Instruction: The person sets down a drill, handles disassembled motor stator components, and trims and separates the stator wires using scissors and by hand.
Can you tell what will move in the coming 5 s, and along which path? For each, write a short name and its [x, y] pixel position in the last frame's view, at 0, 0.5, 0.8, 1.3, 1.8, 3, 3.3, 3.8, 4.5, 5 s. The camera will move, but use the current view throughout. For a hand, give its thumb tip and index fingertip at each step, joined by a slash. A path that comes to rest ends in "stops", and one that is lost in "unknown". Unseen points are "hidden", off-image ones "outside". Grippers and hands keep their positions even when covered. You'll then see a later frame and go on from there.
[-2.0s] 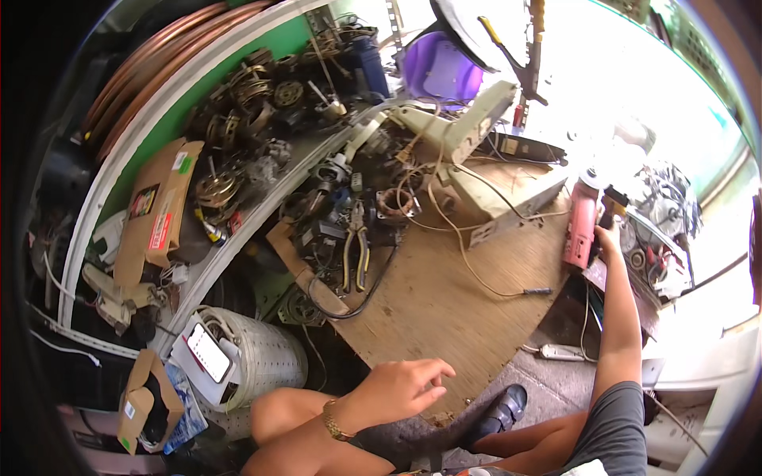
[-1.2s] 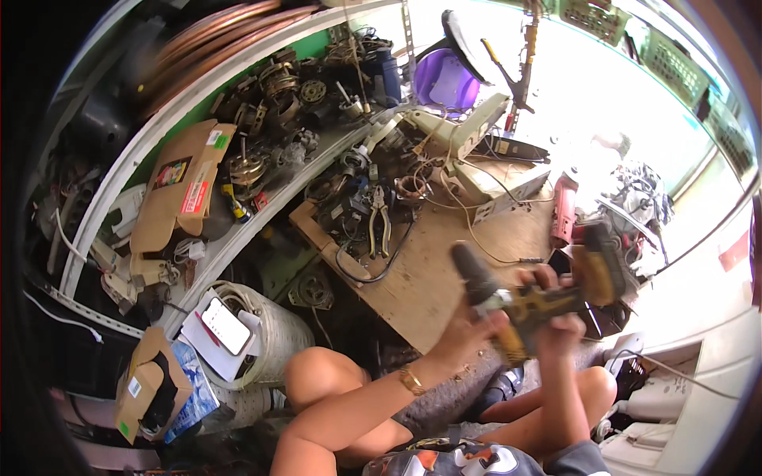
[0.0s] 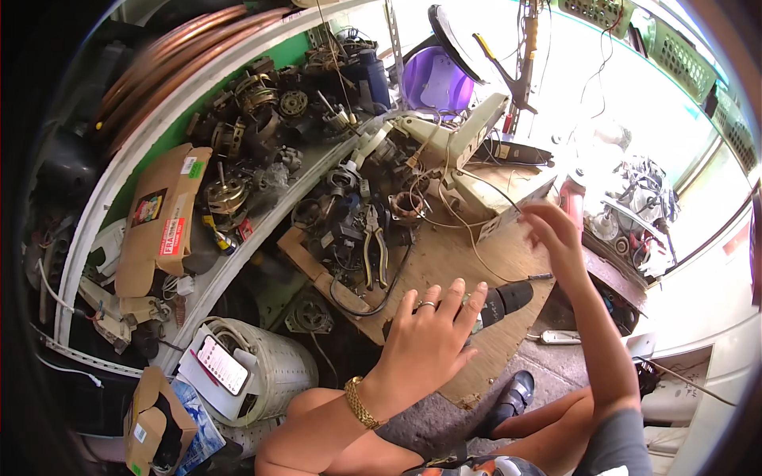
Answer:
yellow and black cordless drill: [486, 309] [494, 307] [491, 308] [491, 308] [458, 324] [554, 222] [546, 218] stops
metal rotor with shaft: hidden [457, 176] [495, 182] [505, 281] [498, 277] [514, 288] stops
yellow-handled pliers: [374, 240] [374, 240] [374, 240] [374, 240] [374, 240] [374, 240] [374, 240] [380, 225] [474, 293] [559, 305]
black plug box with cord: hidden hidden hidden [346, 233] [352, 241] hidden hidden hidden [342, 269] [344, 261]
left hand: [472, 348]/[482, 289] [472, 345]/[486, 288] [482, 346]/[488, 284] [348, 249]/[340, 221] [353, 258]/[342, 233] [401, 297]/[388, 252] [391, 289]/[382, 251] [394, 258]/[371, 238] [475, 302]/[457, 259] [370, 263]/[361, 226]
right hand: [529, 221]/[520, 213] [456, 206]/[460, 205] [492, 193]/[496, 180] [513, 301]/[517, 274] [491, 328]/[494, 285] [548, 228]/[566, 206] [536, 227]/[552, 208] [552, 235]/[578, 216] [476, 308]/[473, 288] [556, 301]/[560, 287]

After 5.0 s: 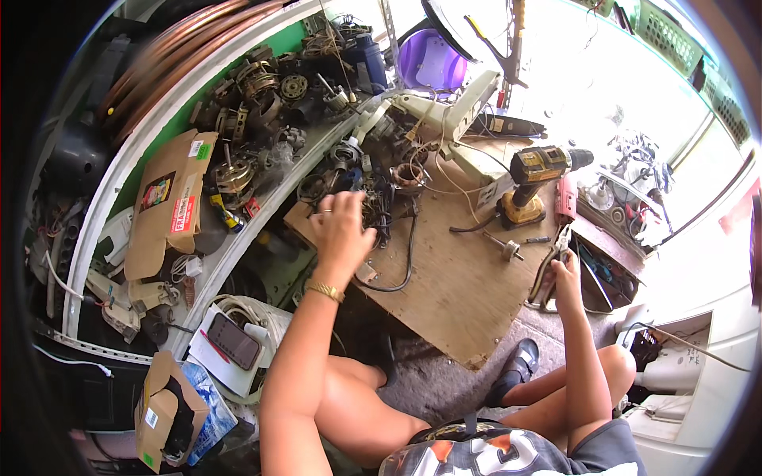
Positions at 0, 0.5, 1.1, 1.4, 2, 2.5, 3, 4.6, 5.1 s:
yellow-handled pliers: [554, 264] [515, 267] [530, 253] stops
black plug box with cord: [346, 228] [346, 225] [338, 203] [305, 189] [272, 266] [319, 295] hidden hidden hidden
copper-wound motor stator: [407, 177] [407, 177] [404, 171] [399, 179] [375, 223] [364, 230] stops
left hand: [370, 230]/[360, 195] [347, 248]/[338, 220] [337, 228]/[328, 203] [315, 206]/[297, 186] [277, 285]/[264, 263] [324, 309]/[315, 293] [340, 211]/[335, 202] [384, 280]/[379, 278] [393, 279]/[388, 274]
right hand: [551, 263]/[554, 249] [517, 242]/[522, 223] [399, 185]/[387, 161] [398, 183]/[405, 148] [375, 242]/[371, 206] [359, 247]/[344, 236] [429, 299]/[425, 267] unknown

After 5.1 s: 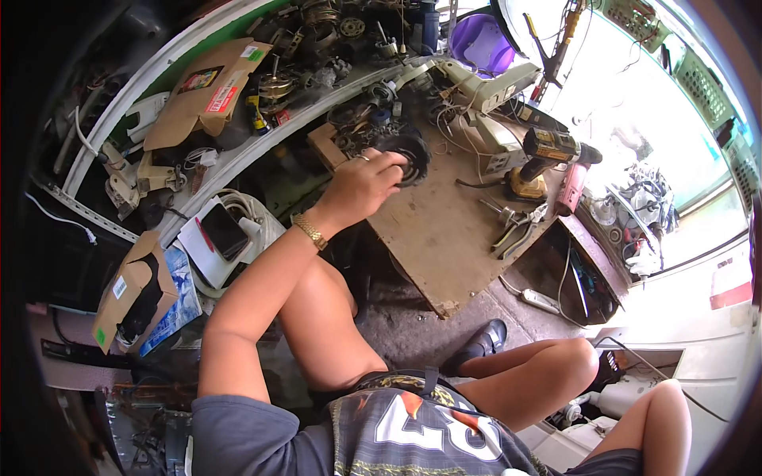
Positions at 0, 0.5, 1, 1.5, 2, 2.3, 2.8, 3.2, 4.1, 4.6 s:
copper-wound motor stator: [379, 165] [379, 165] [379, 165] [379, 165] [371, 163] [401, 203] [410, 202] [417, 200] [443, 217] [440, 219]
dark motor housing with wires: hidden hidden hidden hidden hidden [395, 201] [427, 246] [429, 248] [451, 262] [447, 258]
black round motor end cap: [402, 158] [443, 193] [431, 163] stops
left hand: [395, 193]/[393, 183] [437, 215]/[441, 203] [430, 179]/[431, 175] [400, 181]/[400, 143] [377, 186]/[377, 142] [408, 232]/[412, 171] [422, 238]/[417, 180] [423, 226]/[422, 186] [428, 218]/[448, 208] [424, 203]/[436, 212]

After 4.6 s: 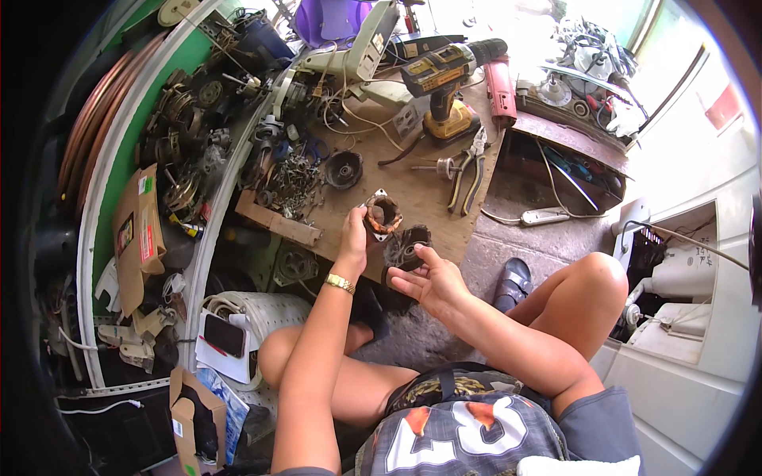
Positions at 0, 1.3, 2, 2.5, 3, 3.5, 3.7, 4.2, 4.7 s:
copper-wound motor stator: [381, 214] [367, 221] stops
dark motor housing with wires: [407, 250] [399, 248] [399, 251] [398, 253] [395, 255] [395, 261] [396, 262] [403, 264] [402, 267]
left hand: [360, 208]/[377, 207] [377, 282]/[379, 277] [373, 262]/[382, 254] [377, 266]/[380, 242] [378, 276]/[379, 278] [385, 279]/[380, 280] [385, 285]/[381, 282] stops
right hand: [416, 245]/[419, 259] [406, 263]/[409, 254] [406, 268]/[409, 260] [408, 265]/[412, 258] [405, 261]/[413, 254] [403, 269]/[411, 262] [405, 270]/[413, 262] [409, 282]/[417, 272] [410, 287]/[416, 277]

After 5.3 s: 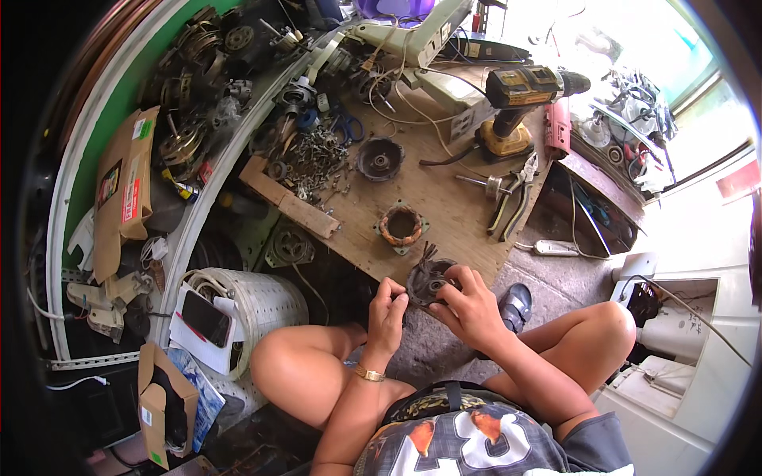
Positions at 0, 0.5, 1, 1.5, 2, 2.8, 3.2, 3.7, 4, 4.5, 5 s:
blue-handled scissors: [346, 125] [346, 125] [346, 125] [346, 125] [353, 124] [337, 97] [370, 73] [591, 170] [629, 201] [475, 310] [481, 303]
left hand: [411, 295]/[402, 295] [416, 297]/[404, 280] [422, 294]/[419, 283] [417, 286]/[413, 279] [422, 291]/[420, 284] [423, 296]/[418, 285] [423, 294]/[416, 285] [423, 293]/[418, 282] stops
right hand: [435, 309]/[445, 299] [438, 309]/[448, 292] [501, 243]/[508, 234] [518, 244]/[523, 236] [362, 133]/[364, 130] [354, 124]/[360, 114] [382, 125]/[389, 106] [563, 221]/[572, 198] [590, 246]/[599, 214] [534, 325]/[502, 310] [501, 337]/[510, 314]

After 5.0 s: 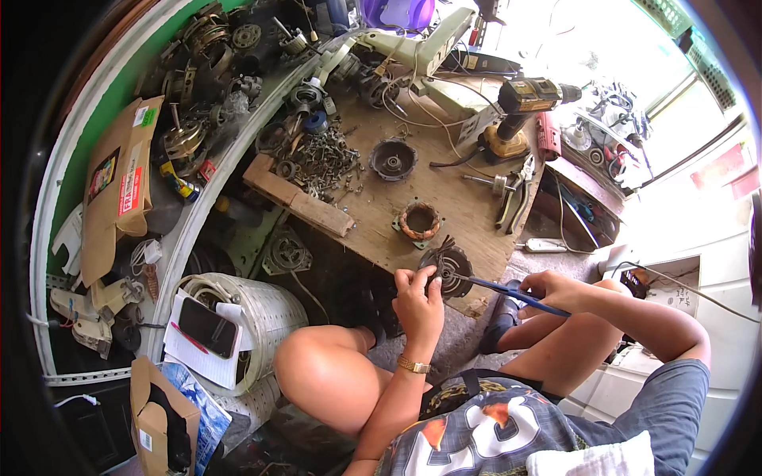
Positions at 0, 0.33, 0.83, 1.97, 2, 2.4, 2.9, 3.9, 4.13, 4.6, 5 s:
blue-handled scissors: [498, 288] [487, 284] [476, 282] [471, 283] [471, 284] [472, 284] [471, 285] [508, 288] [504, 283] [517, 285] [521, 295]
left hand: [439, 282]/[432, 271] [440, 281]/[433, 272] [441, 286]/[434, 279] [444, 292]/[438, 282] [443, 292]/[438, 283] [446, 294]/[440, 285] [446, 294]/[440, 286] [437, 286]/[436, 287] [432, 283]/[433, 289] [421, 278]/[431, 278] [439, 290]/[430, 284]
right hand: [518, 319]/[519, 300] [502, 315]/[500, 298] [497, 313]/[494, 292] [494, 301]/[487, 279] [495, 300]/[487, 278] [494, 305]/[488, 282] [494, 308]/[487, 282] [530, 316]/[516, 294] [523, 313]/[512, 288] [521, 307]/[513, 283] [521, 321]/[516, 292]

